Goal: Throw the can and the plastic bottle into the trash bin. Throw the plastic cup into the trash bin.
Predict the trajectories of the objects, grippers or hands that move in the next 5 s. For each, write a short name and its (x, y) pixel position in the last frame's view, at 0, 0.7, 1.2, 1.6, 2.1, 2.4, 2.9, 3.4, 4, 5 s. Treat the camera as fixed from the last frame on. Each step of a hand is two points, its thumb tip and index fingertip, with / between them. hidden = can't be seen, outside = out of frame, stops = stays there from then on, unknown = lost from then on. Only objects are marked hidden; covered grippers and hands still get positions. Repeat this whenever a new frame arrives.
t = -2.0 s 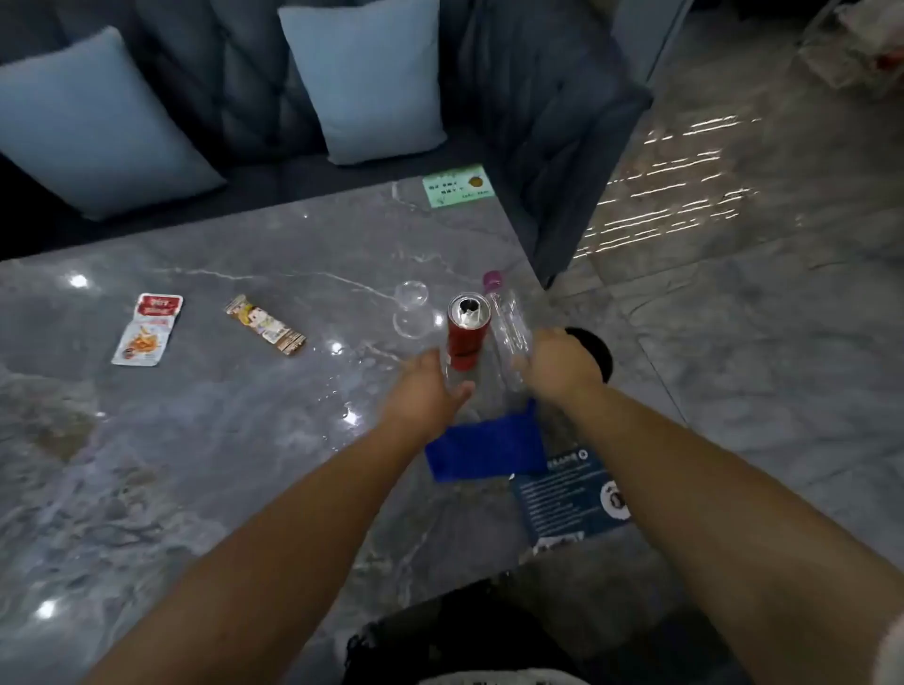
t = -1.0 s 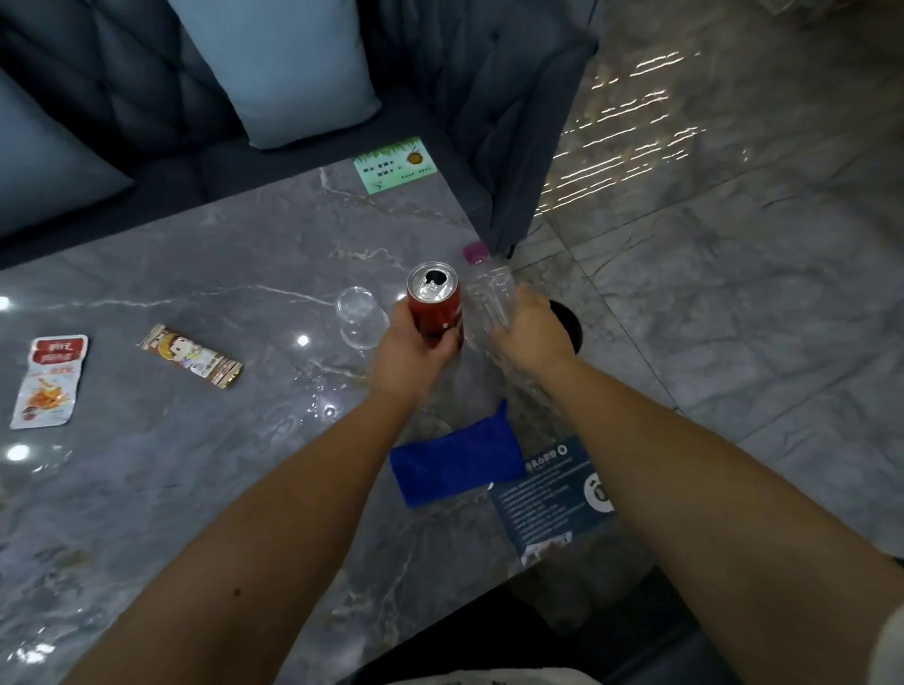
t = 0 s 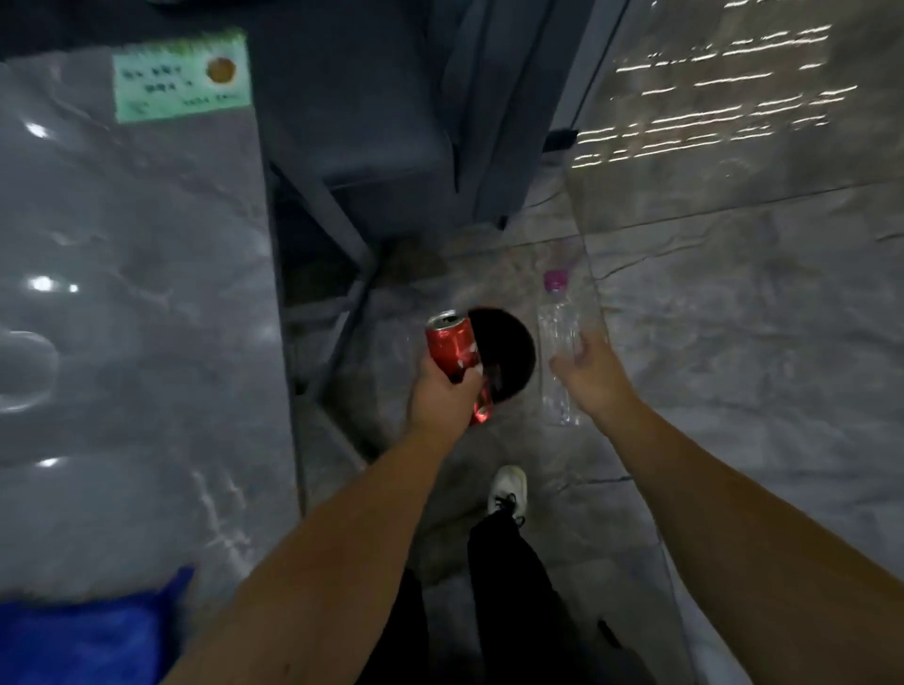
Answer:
clear plastic bottle with pink cap: (561, 349) (504, 361) (496, 364) stops
clear plastic cup: (20, 370) (20, 370) (20, 370) (20, 370) (20, 370) (20, 370) (20, 370) (20, 370) (20, 370) (421, 387)
left hand: (476, 367)/(447, 354) (467, 365)/(452, 356) (468, 366)/(451, 359) (482, 359)/(465, 352) (462, 383)/(445, 380) (470, 432)/(461, 432) (212, 601)/(200, 530) outside (80, 664)/(66, 575) (99, 655)/(79, 577)
right hand: (551, 357)/(552, 335) (499, 358)/(501, 349) (507, 381)/(525, 369) (526, 415)/(531, 407) (548, 425)/(551, 419) (570, 416)/(569, 412) (383, 506)/(383, 418) (10, 613)/(9, 502) outside (475, 367)/(502, 343)

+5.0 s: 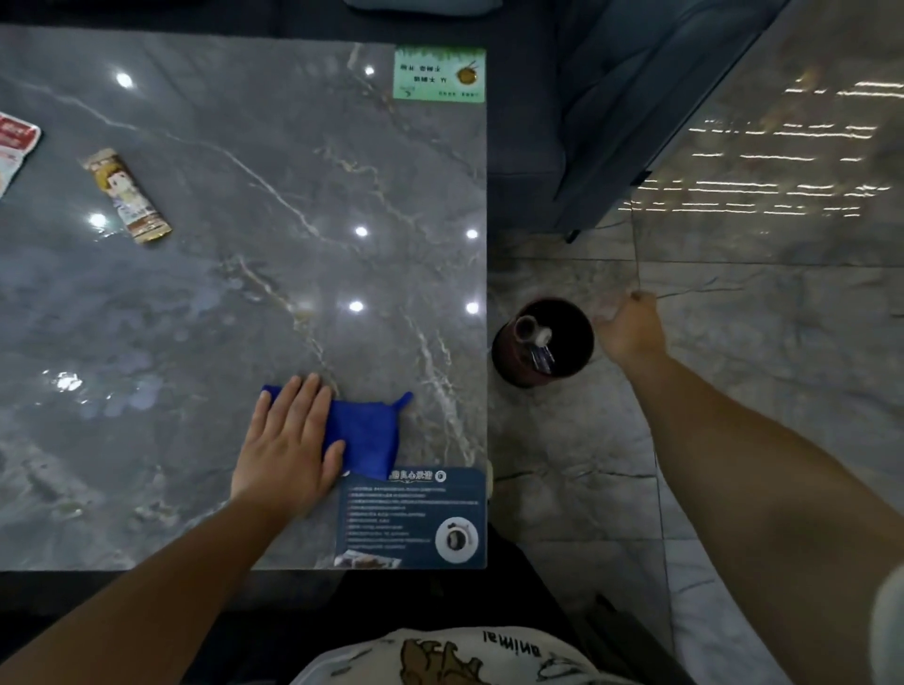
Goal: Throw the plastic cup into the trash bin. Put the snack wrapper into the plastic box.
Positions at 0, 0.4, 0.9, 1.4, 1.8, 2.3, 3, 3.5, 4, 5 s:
left hand: (338, 440)/(317, 394) (341, 435)/(319, 389) (256, 457)/(228, 405) outside outside outside outside outside outside outside
right hand: (597, 315)/(616, 304) (574, 341)/(578, 327) (370, 406)/(380, 400) (12, 574)/outside outside outside outside outside outside outside

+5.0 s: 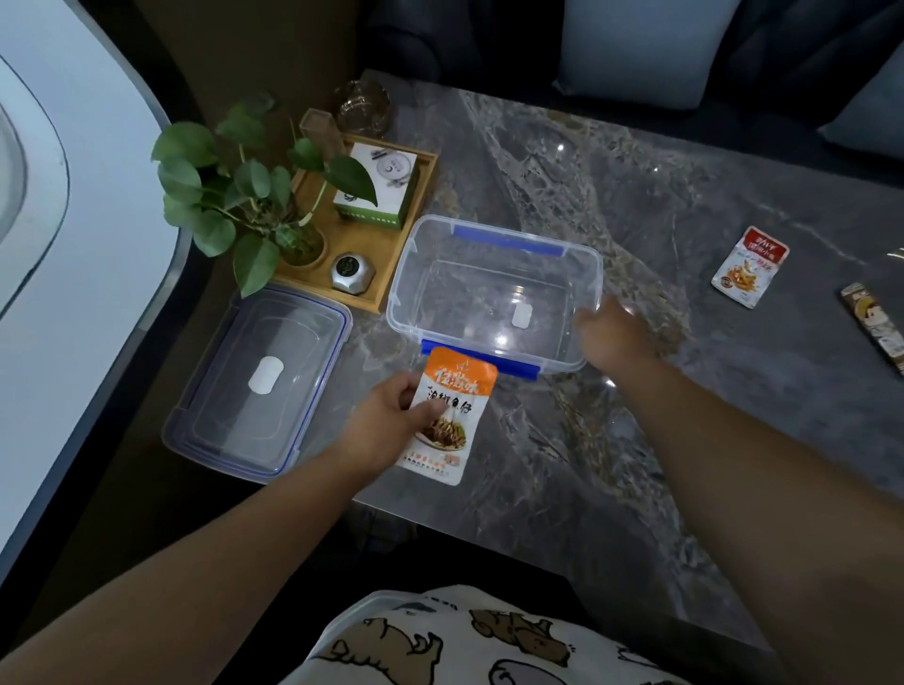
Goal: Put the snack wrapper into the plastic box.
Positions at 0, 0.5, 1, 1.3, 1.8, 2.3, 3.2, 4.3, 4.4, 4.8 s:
orange and white snack packet: (448, 415) (467, 284) (469, 274) (444, 286) stops
gold snack bar wrapper: (876, 325) (876, 325) (876, 325) (876, 325) (876, 325) (876, 325) (876, 325) (864, 343) (868, 342) (899, 337)
left hand: (442, 401)/(438, 391) (466, 272)/(456, 270) (500, 291)/(485, 277) (501, 310)/(480, 319) (486, 302)/(468, 312) (523, 311)/(515, 291) (764, 324)/(749, 298) (757, 280)/(724, 254) (755, 281)/(728, 263) (763, 260)/(748, 267)
right hand: (583, 307)/(591, 309) (581, 308)/(578, 320) (582, 310)/(575, 322) (582, 308)/(577, 318) (581, 308)/(580, 322) (617, 310)/(637, 298) (874, 372)/(891, 350) (871, 325)/(868, 329) (874, 323)/(873, 329) (900, 314)/(899, 326)

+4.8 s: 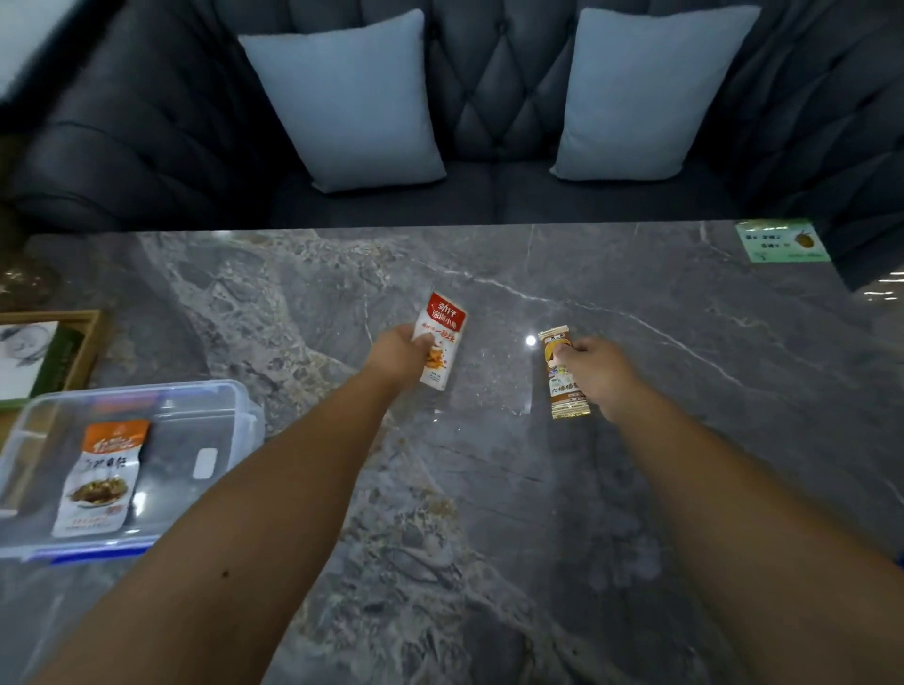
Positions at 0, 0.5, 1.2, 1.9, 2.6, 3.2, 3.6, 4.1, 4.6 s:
red and white snack packet: (439, 340) (279, 408) (102, 464) (155, 470) stops
gold snack bar wrapper: (564, 371) (434, 411) (189, 460) (176, 460) (200, 470) (209, 447) (209, 469) stops
left hand: (428, 333)/(429, 339) (268, 418)/(278, 410) (101, 464)/(106, 465) (155, 464)/(144, 472) (178, 493)/(176, 430) (177, 495)/(178, 429) (179, 494)/(179, 429) (140, 525)/(147, 464) (123, 546)/(133, 470)
right hand: (557, 350)/(555, 363) (424, 388)/(421, 390) (182, 429)/(178, 434) (183, 437)/(170, 442) (198, 452)/(206, 441) (204, 495)/(203, 437) (200, 491)/(202, 436) (159, 545)/(208, 495) (161, 550)/(207, 486)

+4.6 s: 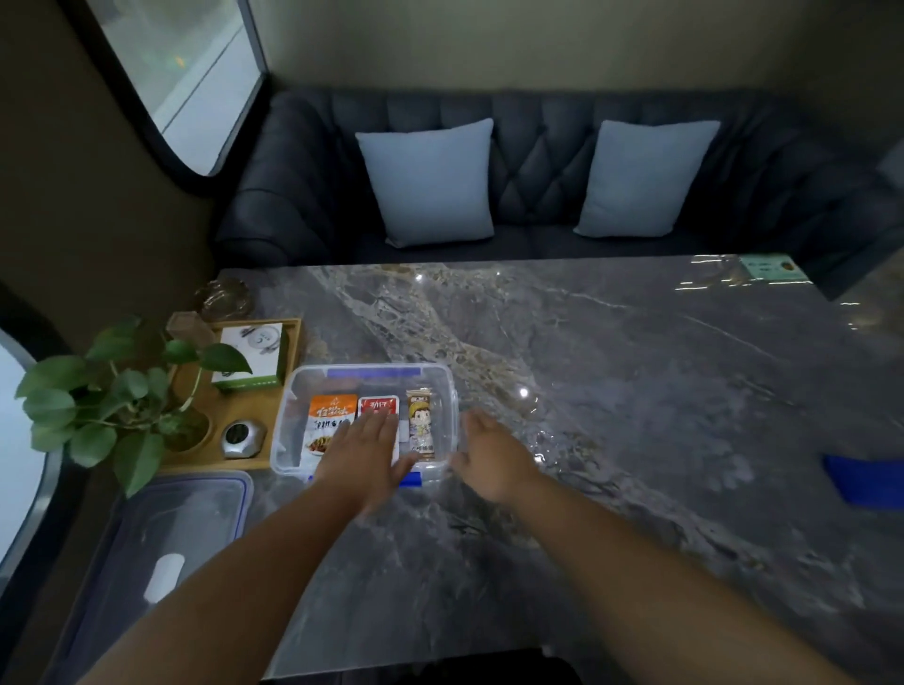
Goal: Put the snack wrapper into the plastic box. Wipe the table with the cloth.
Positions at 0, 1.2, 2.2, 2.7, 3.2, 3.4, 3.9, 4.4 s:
blue cloth: (866, 482) (866, 482) (834, 485) (831, 487) (807, 485) (812, 505) (632, 463) (508, 364)
left hand: (416, 449)/(394, 409) (756, 481)/(739, 446) (836, 538)/(801, 487) (823, 535)/(793, 504) (773, 568)/(742, 553) (694, 576)/(665, 571) (508, 552)/(490, 556) (463, 549)/(440, 533)
right hand: (449, 447)/(460, 411) (850, 504)/(857, 468) (875, 506)/(845, 458) (869, 502)/(842, 463) (868, 495)/(848, 477) (831, 491)/(811, 480) (626, 455)/(614, 450) (505, 360)/(498, 347)

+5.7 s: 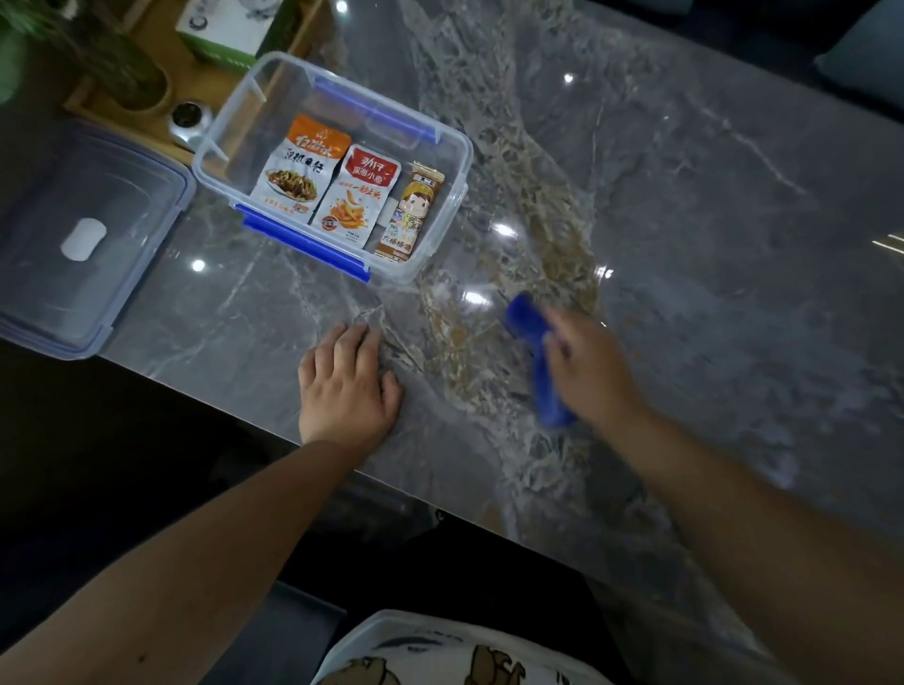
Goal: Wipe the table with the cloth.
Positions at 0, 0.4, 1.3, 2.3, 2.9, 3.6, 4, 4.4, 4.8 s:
blue cloth: (540, 360) (562, 128) (503, 418) (656, 184) (576, 467) (840, 234) (762, 195) (671, 422) (668, 493)
left hand: (388, 373)/(369, 334) (387, 372)/(367, 333) (392, 371)/(370, 333) (510, 367)/(486, 310) (512, 363)/(487, 310) (569, 355)/(555, 315) stops
right hand: (552, 333)/(542, 302) (551, 134)/(564, 99) (508, 439)/(485, 407) (645, 188)/(654, 148) (569, 487)/(540, 453) (871, 205)/(851, 203) (747, 204)/(757, 170) (666, 451)/(643, 411) (660, 510)/(642, 470)

